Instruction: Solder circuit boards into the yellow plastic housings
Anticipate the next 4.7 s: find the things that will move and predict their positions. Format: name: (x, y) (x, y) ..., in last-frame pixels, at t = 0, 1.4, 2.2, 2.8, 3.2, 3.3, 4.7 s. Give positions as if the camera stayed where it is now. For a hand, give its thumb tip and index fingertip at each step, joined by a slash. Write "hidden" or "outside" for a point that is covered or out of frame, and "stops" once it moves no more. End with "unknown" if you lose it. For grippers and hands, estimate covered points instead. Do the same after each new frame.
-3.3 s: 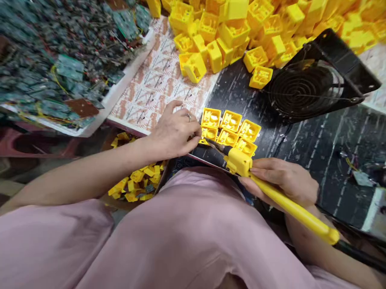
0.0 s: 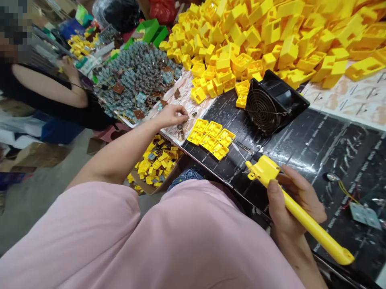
yellow soldering gun: (283, 197) (211, 152) (214, 148) (212, 148) (212, 149) (221, 151) (212, 147)
left hand: (188, 117)/(185, 118) (194, 128)/(197, 129) (195, 128)/(195, 129) (194, 128)/(196, 128) (195, 128)/(196, 128) (195, 128)/(195, 128) (198, 121)/(200, 123)
right hand: (265, 180)/(278, 167) (204, 145)/(204, 144) (204, 142)/(205, 143) (201, 145)/(204, 142) (200, 143)/(204, 146) (206, 145)/(208, 147) (203, 139)/(206, 142)

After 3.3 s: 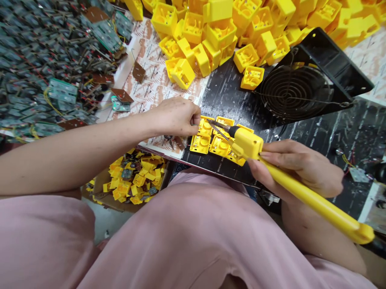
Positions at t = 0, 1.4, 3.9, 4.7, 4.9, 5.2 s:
yellow soldering gun: (277, 173) (252, 165) (296, 170) (301, 170) (302, 172) (299, 171)
left hand: (190, 127)/(189, 127) (192, 117)/(191, 118) outside/(114, 15) outside/(109, 14) outside/(100, 11) outside/(98, 22)
right hand: (239, 162)/(245, 166) (227, 152)/(237, 157) (269, 150)/(281, 138) (274, 152)/(291, 138) stops

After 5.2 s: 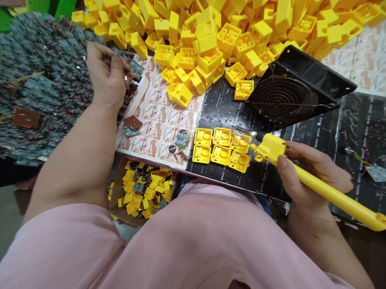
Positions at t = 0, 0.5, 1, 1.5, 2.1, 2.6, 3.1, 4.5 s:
yellow soldering gun: (300, 174) (300, 173) (307, 183) (274, 181) (276, 181) (289, 182) (301, 177) (283, 180)
left hand: (115, 42)/(114, 68) (177, 112)/(162, 99) (207, 136)/(209, 137) (208, 136)/(206, 137) (210, 136)/(208, 137) (211, 137)/(208, 137) (192, 120)/(188, 123) (211, 130)/(212, 130)
right hand: (271, 157)/(284, 142) (273, 156)/(290, 139) (275, 167)/(288, 150) (249, 170)/(259, 175) (246, 172)/(258, 177) (253, 169)/(259, 171) (274, 162)/(302, 142) (258, 166)/(267, 171)

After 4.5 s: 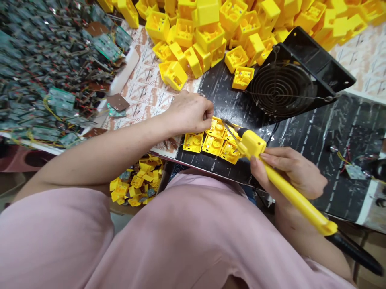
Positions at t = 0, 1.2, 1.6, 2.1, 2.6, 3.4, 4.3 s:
yellow soldering gun: (271, 173) (293, 176) (273, 152) (274, 162) (305, 191) (266, 196) (264, 195)
small wired circuit board: (118, 102) (59, 32) (227, 154) (229, 157) hidden hidden hidden
left hand: (204, 119)/(206, 120) (49, 23)/(70, 66) (240, 138)/(244, 137) (241, 137)/(238, 137) (198, 139)/(202, 141) (201, 135)/(201, 138) (203, 134)/(200, 137)
right hand: (248, 158)/(256, 163) (268, 176)/(307, 133) (231, 161)/(238, 158) (234, 157)/(246, 158) (285, 203)/(307, 149) (245, 181)/(252, 183) (244, 181)/(252, 188)

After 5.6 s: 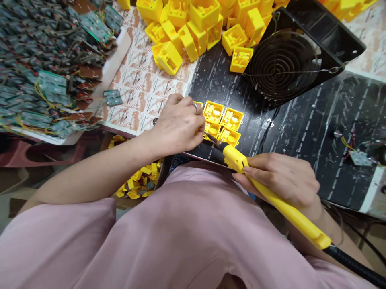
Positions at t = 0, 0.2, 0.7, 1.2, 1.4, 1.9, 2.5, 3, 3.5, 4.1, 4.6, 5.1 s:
yellow soldering gun: (259, 183) (267, 178) (286, 165) (293, 163) (284, 161) (288, 154) (246, 100) (270, 133) (280, 151) (291, 171) (288, 168) (312, 170)
small wired circuit board: (112, 97) (112, 97) (112, 97) (112, 97) (109, 94) (101, 87) (150, 99) (223, 118) hidden hidden hidden hidden
left hand: (199, 129)/(195, 133) (200, 128)/(195, 133) (196, 123)/(202, 118) (98, 86)/(111, 92) (110, 102)/(131, 96) (84, 75)/(97, 81) (182, 109)/(198, 109) (230, 89)/(234, 104) (213, 106)/(211, 116) (218, 119)/(214, 123) (222, 119)/(216, 121) (225, 118)/(214, 121)

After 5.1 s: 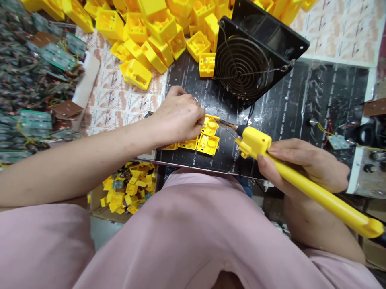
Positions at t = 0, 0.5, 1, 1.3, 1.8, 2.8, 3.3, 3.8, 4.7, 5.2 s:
yellow soldering gun: (282, 167) (277, 165) (266, 168) (263, 169) (261, 165) hidden hidden hidden (237, 165) (292, 204)
small wired circuit board: (36, 120) (36, 120) (36, 120) (36, 120) (36, 120) (36, 120) (62, 117) (113, 109) (208, 161) hidden
left hand: (203, 124)/(193, 128) (198, 119)/(199, 124) (199, 117)/(198, 121) (200, 115)/(201, 121) (198, 115)/(199, 119) (203, 115)/(207, 116) (47, 86)/(67, 108) (97, 115)/(128, 100) (217, 154)/(204, 147) (194, 138)/(194, 138)
right hand: (252, 156)/(258, 155) (249, 152)/(261, 144) (239, 150)/(248, 157) (237, 154)/(245, 160) (240, 153)/(247, 157) unknown

